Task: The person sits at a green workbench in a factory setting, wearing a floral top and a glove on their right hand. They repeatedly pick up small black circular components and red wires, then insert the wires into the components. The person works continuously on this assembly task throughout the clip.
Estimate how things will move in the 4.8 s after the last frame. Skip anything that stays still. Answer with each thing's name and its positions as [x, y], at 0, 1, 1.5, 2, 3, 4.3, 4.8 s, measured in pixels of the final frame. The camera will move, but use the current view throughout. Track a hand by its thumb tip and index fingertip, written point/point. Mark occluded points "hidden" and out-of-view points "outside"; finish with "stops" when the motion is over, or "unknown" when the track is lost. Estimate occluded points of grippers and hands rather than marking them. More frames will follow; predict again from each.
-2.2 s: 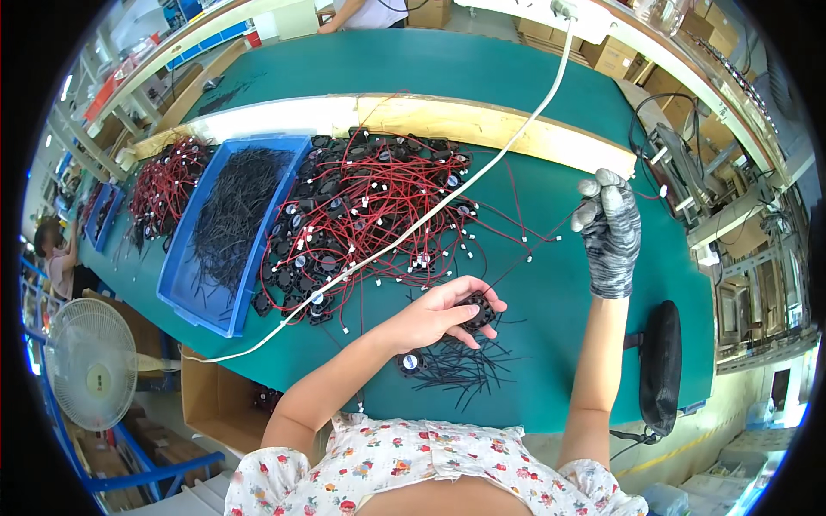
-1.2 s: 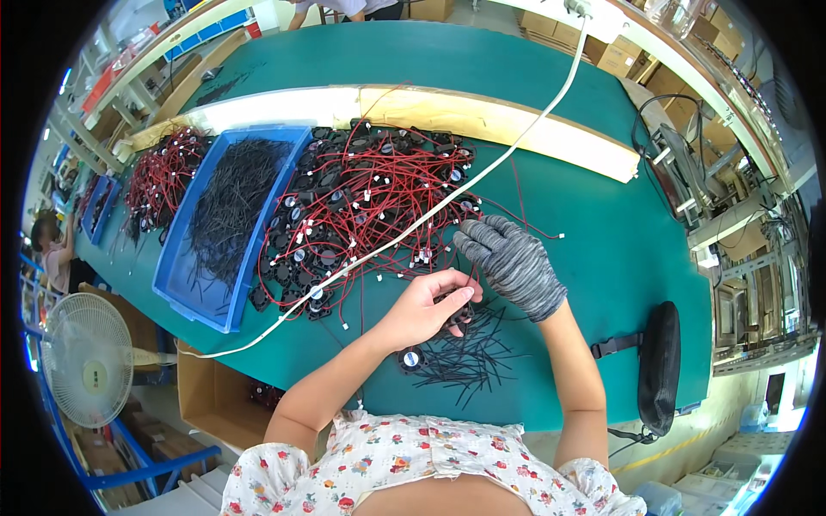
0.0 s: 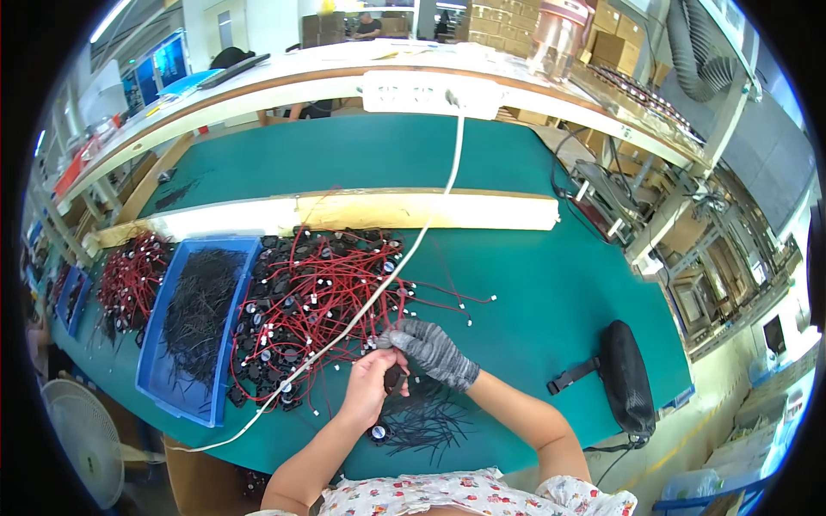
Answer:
black twist tie: hidden hidden hidden hidden hidden [424, 349] [403, 355]
left hand: [391, 356]/[401, 364] [396, 362]/[417, 366] [393, 357]/[401, 370] [402, 357]/[408, 375] [410, 366]/[412, 373] [392, 350]/[401, 367] [400, 356]/[407, 373]
right hand: [394, 335]/[382, 341] [427, 350]/[406, 341] [421, 353]/[406, 345] [417, 357]/[410, 345] [416, 343]/[404, 335] [439, 350]/[432, 347] [415, 350]/[405, 356]

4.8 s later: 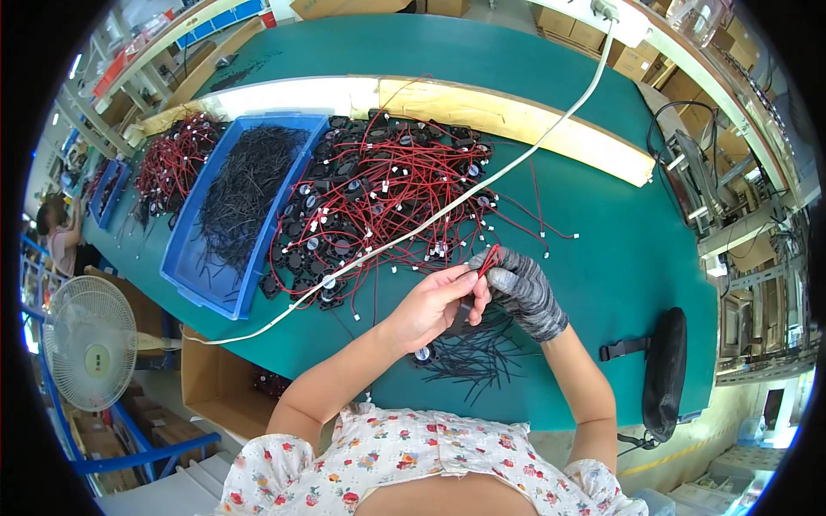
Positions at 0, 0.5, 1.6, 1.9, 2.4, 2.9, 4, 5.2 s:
small black fan with red wire: [458, 313] [454, 310] [480, 297] [474, 302] [480, 299] [487, 301] [445, 309] [450, 331]
black twist tie: [478, 273] [478, 276] hidden hidden hidden hidden [468, 279] [484, 298]
left hand: [475, 274]/[477, 295] [473, 271]/[477, 294] [476, 272]/[479, 270] [483, 265]/[485, 262] [489, 267]/[496, 264] [493, 276]/[490, 278] [471, 275]/[467, 285] [478, 301]/[481, 321]
right hand: [495, 271]/[478, 274] [487, 273]/[476, 275] [488, 279]/[493, 276] [495, 274]/[501, 267] [510, 254]/[498, 265] [500, 274]/[505, 281] [481, 295]/[479, 285] [490, 289]/[494, 289]

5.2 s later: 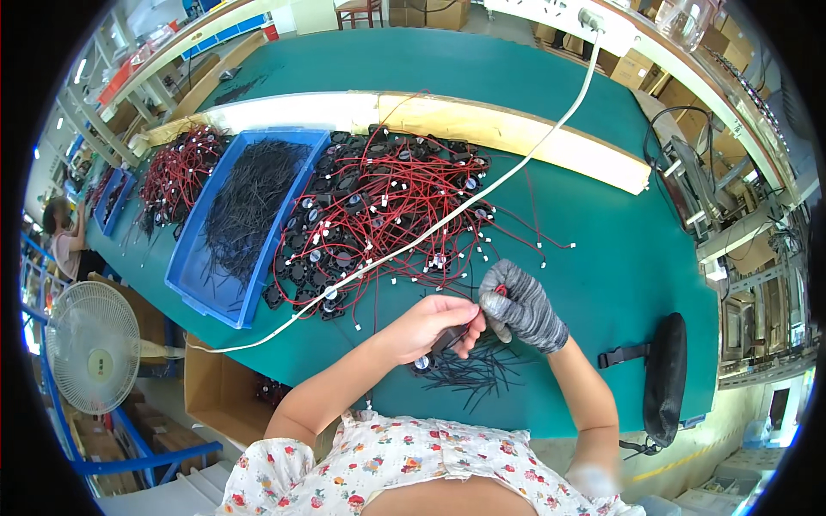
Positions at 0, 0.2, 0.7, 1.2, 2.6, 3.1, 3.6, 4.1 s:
small black fan with red wire: [448, 339] [417, 357] hidden hidden hidden hidden hidden hidden
small black fan with red wire: [480, 214] [480, 214] [481, 214] [478, 207] [484, 264] [495, 331] [479, 316] [472, 320]
black twist tie: [480, 307] [444, 321] hidden hidden hidden hidden hidden hidden
left hand: [474, 310]/[478, 330] [437, 332]/[434, 349] [298, 367]/[292, 350] [432, 355]/[445, 339] [486, 257]/[489, 250] [508, 321]/[518, 317] [490, 292]/[498, 298] [485, 300]/[495, 299]
right hand: [486, 298]/[490, 299] [454, 313]/[454, 304] [486, 234]/[479, 223] [492, 224]/[482, 204] [491, 247]/[487, 243] [549, 212]/[537, 211] [592, 203]/[584, 190] [588, 214]/[585, 193]

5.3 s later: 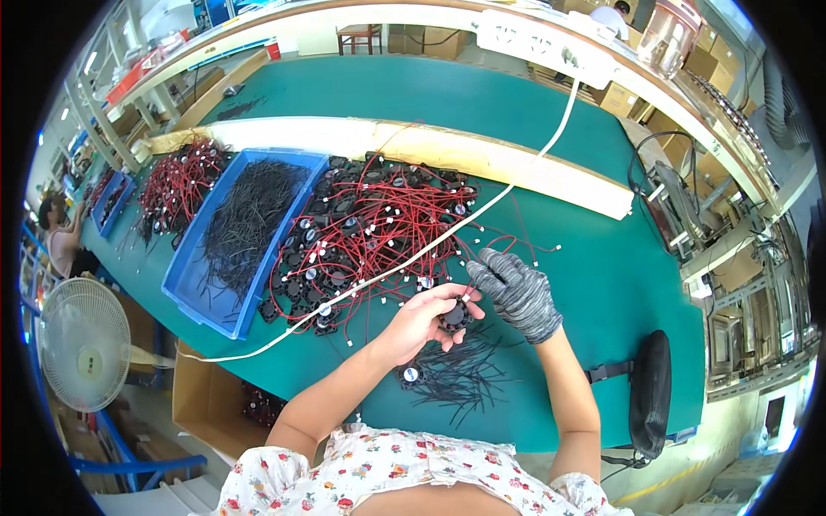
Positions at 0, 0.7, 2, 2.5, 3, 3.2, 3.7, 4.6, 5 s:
small black fan with red wire: [453, 315] [456, 344] [450, 336] [445, 329] [434, 326] [432, 324] [432, 323] [439, 331] [429, 327]
left hand: [452, 302]/[475, 296] [470, 319]/[474, 336] [465, 313]/[478, 324] [454, 306]/[472, 311] [445, 301]/[453, 311] [442, 294]/[451, 310] [447, 293]/[449, 312] [465, 319]/[464, 328] [447, 300]/[453, 308]
right hand: [490, 288]/[472, 264] [516, 263]/[509, 245] [484, 293]/[472, 271] [479, 303]/[459, 277] [471, 309]/[458, 286] [471, 310]/[457, 291] [469, 306]/[460, 288] [473, 287]/[467, 300] [476, 315]/[482, 314]

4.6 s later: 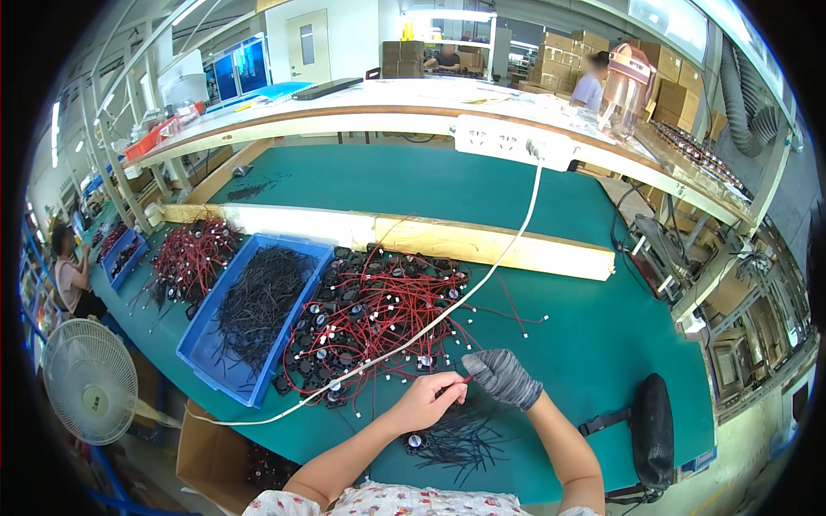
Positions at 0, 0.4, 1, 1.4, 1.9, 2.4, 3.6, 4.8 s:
black twist tie: hidden hidden [462, 407] [478, 370] [448, 373] [446, 373] [448, 373] [454, 381]
left hand: [461, 389]/[462, 397] [445, 374]/[451, 381] [439, 371]/[447, 378] [449, 380]/[455, 390] [444, 377]/[451, 390] [443, 378]/[451, 390] [443, 375]/[446, 380] [451, 385]/[453, 380]
right hand: [467, 361]/[463, 373] [472, 385]/[479, 384] [470, 423]/[471, 416] [479, 377]/[478, 374] [458, 367]/[448, 377] [452, 372]/[449, 377] [451, 383]/[451, 380] [460, 383]/[459, 393]

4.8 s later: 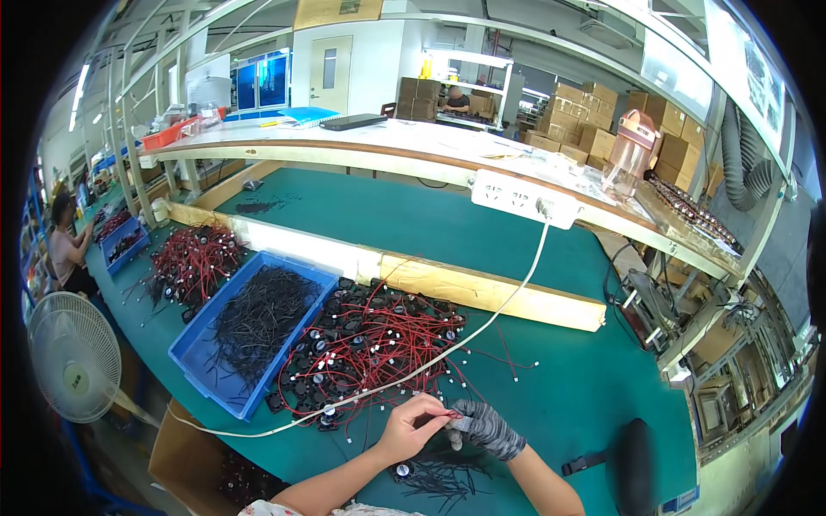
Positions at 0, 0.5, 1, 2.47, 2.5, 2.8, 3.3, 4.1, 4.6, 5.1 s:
small black fan with red wire: [429, 433] [414, 431] [422, 432] [380, 460] [370, 463] [260, 478] hidden hidden hidden hidden
small black fan with red wire: [403, 470] [403, 470] [403, 470] [403, 470] [403, 470] [403, 470] [403, 443] [409, 446] [411, 447] [412, 411]
black twist tie: [448, 415] [444, 412] [441, 408] [404, 447] [393, 451] hidden hidden hidden hidden hidden
left hand: [445, 420]/[447, 415] [432, 414]/[434, 416] [438, 414]/[438, 414] [400, 453]/[400, 458] [388, 458]/[388, 461] [280, 480]/[275, 479] [413, 463]/[404, 426] [413, 445]/[420, 445] [415, 448]/[425, 442] [412, 421]/[427, 406]
right hand: [454, 418]/[451, 427] [440, 428]/[440, 421] [443, 420]/[444, 418] [446, 430]/[442, 420] [448, 425]/[445, 415] [428, 425]/[424, 418] [422, 427]/[418, 418] [437, 438]/[432, 428] [440, 446]/[433, 435] [454, 402]/[445, 393]

